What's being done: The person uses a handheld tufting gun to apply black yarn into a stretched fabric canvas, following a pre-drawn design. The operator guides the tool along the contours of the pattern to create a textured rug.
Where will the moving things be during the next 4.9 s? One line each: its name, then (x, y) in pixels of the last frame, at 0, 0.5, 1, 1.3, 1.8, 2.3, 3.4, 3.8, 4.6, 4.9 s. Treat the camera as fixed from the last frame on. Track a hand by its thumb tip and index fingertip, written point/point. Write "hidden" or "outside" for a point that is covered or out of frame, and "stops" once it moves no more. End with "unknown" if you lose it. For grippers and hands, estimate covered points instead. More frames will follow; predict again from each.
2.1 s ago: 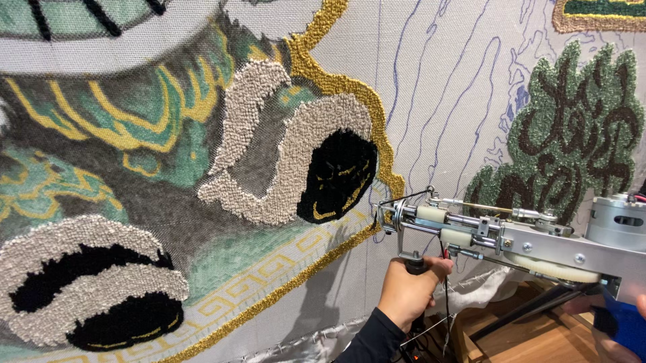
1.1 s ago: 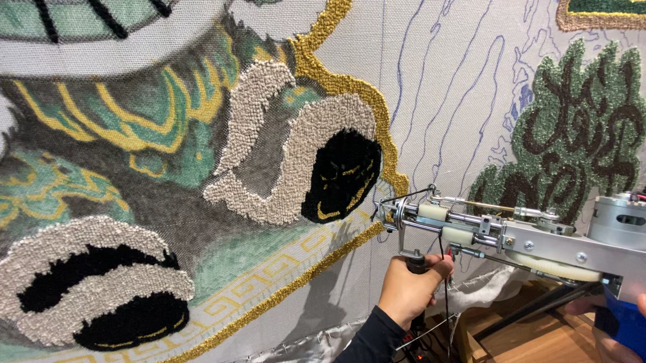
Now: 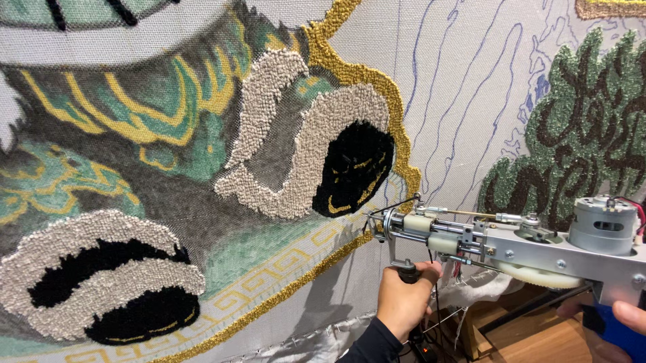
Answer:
silver and blue tufting gun: (540, 252) (517, 245) (513, 244) (508, 241) (503, 238) (502, 238) (505, 240) (497, 243) (474, 247) (471, 241)
left hand: (438, 263)/(438, 273) (425, 257)/(427, 267) (420, 256)/(424, 267) (418, 254)/(421, 268) (409, 251)/(413, 261) (414, 262)/(409, 272) (419, 265)/(410, 274) (407, 254)/(401, 264) (385, 241)/(380, 244) (387, 245)/(375, 243)
right hand: (606, 296)/(560, 300) (592, 292)/(549, 298) (584, 290)/(547, 299) (577, 289)/(540, 296) (562, 289)/(531, 296) (565, 287)/(529, 294) (579, 287)/(534, 293) (539, 296)/(528, 294) (531, 258)/(504, 224) (530, 249)/(506, 222)

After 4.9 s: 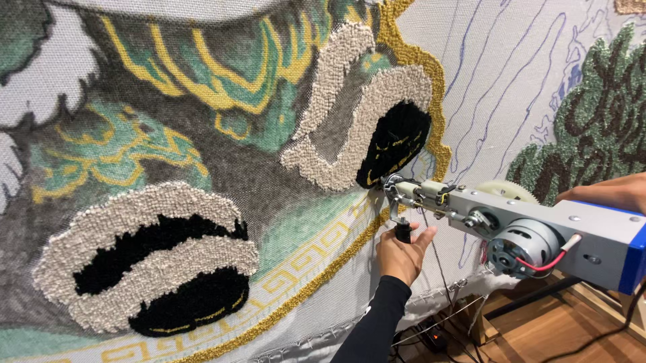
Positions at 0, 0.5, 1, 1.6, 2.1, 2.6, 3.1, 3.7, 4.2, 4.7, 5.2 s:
silver and blue tufting gun: (520, 228) (514, 219) (514, 218) (511, 217) (507, 216) (505, 214) (502, 213) (497, 216) (496, 217) (490, 215) (490, 210)
left hand: (434, 233)/(416, 232) (431, 231)/(414, 229) (430, 231)/(413, 225) (427, 229)/(410, 224) (425, 231)/(409, 228) (422, 226)/(414, 226) (422, 231)/(407, 226) (420, 230)/(403, 222) (416, 231)/(400, 224) (415, 226)/(401, 221) (413, 223)/(398, 220)
right hand: (580, 234)/(548, 211) (573, 226)/(544, 200) (575, 231)/(544, 203) (575, 224)/(549, 200) (576, 222)/(553, 198) (569, 226)/(549, 193) (554, 253)/(540, 210) (546, 264)/(525, 228) (543, 282)/(524, 245) (545, 287)/(527, 252) (540, 291)/(522, 257)

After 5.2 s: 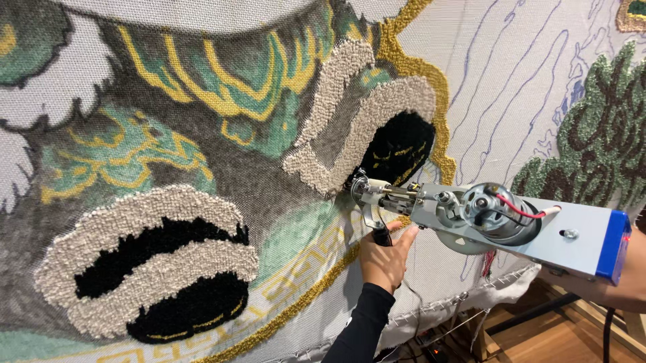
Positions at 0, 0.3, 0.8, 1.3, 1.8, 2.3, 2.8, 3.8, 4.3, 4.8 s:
silver and blue tufting gun: (493, 219) (493, 219) (495, 222) (501, 221) (539, 208) (613, 196) (629, 207) (587, 245) (568, 246) (558, 243)
left hand: (416, 231)/(401, 228) (415, 228)/(395, 223) (409, 231)/(395, 228) (412, 234)/(395, 233) (423, 233)/(432, 236) (463, 218)/(468, 227) (496, 216)/(488, 226) (459, 257)/(456, 261) (455, 265)/(449, 273) (441, 270)/(446, 275)
right hand: (543, 301)/(525, 268) (543, 303)/(523, 270) (548, 294)/(528, 264) (547, 290)/(525, 261) (585, 268)/(595, 264) (644, 262)/(615, 246) outside/(593, 254) outside/(571, 291) (639, 290)/(574, 297) (625, 285)/(573, 286)

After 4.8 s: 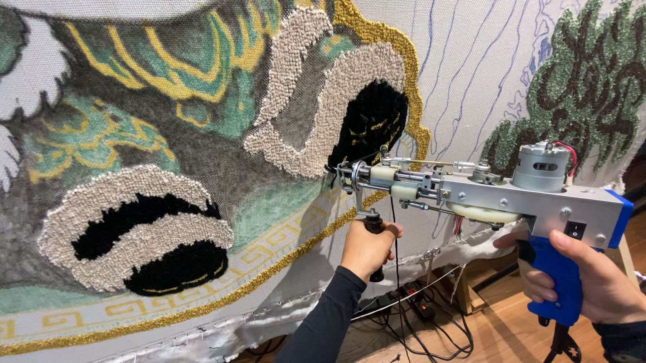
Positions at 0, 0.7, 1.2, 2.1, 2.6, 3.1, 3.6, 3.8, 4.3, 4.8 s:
silver and blue tufting gun: (497, 199) (485, 197) (484, 194) (448, 190) (449, 189) (451, 186) (455, 186) (475, 186) (533, 201) (528, 207)
left hand: (394, 228)/(400, 232) (387, 220)/(392, 221) (387, 227)/(387, 234) (373, 194)/(369, 202) (373, 195)/(371, 193) (376, 192)/(373, 196) (376, 190)/(378, 190) (377, 202)/(380, 189) (419, 217)/(424, 224) (415, 227)/(425, 226)
right hand: (551, 232)/(514, 237) (533, 229)/(496, 243) (523, 231)/(491, 240) (455, 242)/(467, 230) (454, 242)/(467, 220) (458, 242)/(466, 223) (460, 239)/(470, 226) (489, 235)/(482, 220) (578, 244)/(527, 238) (575, 246)/(528, 245)

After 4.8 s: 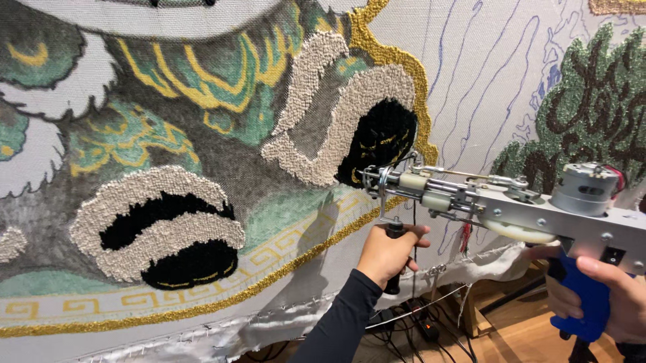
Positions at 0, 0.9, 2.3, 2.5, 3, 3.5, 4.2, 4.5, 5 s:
silver and blue tufting gun: (530, 217) (502, 211) (457, 196) (455, 199) (469, 198) (534, 208) (611, 199) (623, 206) (614, 217)
left hand: (417, 230)/(427, 230) (400, 237)/(407, 242) (383, 190)/(386, 196) (381, 191)/(384, 202) (389, 194)/(391, 197) (419, 214)/(428, 214) (493, 225)/(481, 211) (497, 224)/(486, 211) (495, 217)/(481, 218)
right hand: (577, 259)/(531, 256) (545, 251)/(510, 249) (454, 242)/(468, 231) (452, 245)/(465, 237) (475, 245)/(478, 239) (581, 256)/(531, 244) outside/(601, 250) outside/(606, 259) outside/(610, 269)

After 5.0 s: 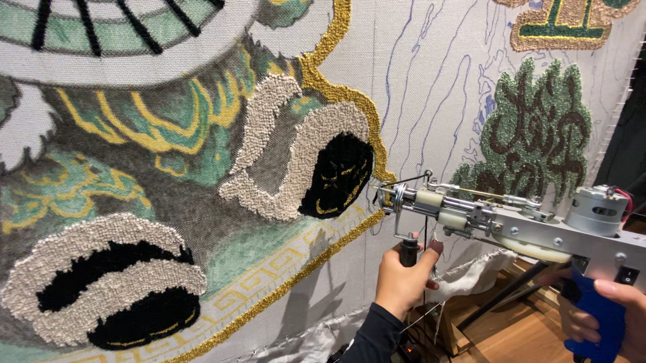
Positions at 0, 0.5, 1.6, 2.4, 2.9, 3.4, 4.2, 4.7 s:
silver and blue tufting gun: (535, 235) (534, 237) (529, 232) (529, 232) (500, 250) (473, 271) (451, 260) (412, 251)
left hand: (437, 246)/(427, 247) (433, 249)/(434, 249) (429, 248)/(430, 251) (426, 258)/(432, 261) (396, 255)/(402, 263) (367, 275)/(371, 284) (353, 263)/(358, 271) (329, 254)/(315, 262)
right hand: (595, 282)/(544, 281) (587, 284)/(541, 283) (584, 276)/(541, 280) (585, 276)/(544, 283) (551, 303)/(512, 304) (516, 322)/(485, 329) (483, 299)/(456, 310) (415, 286)/(388, 299)

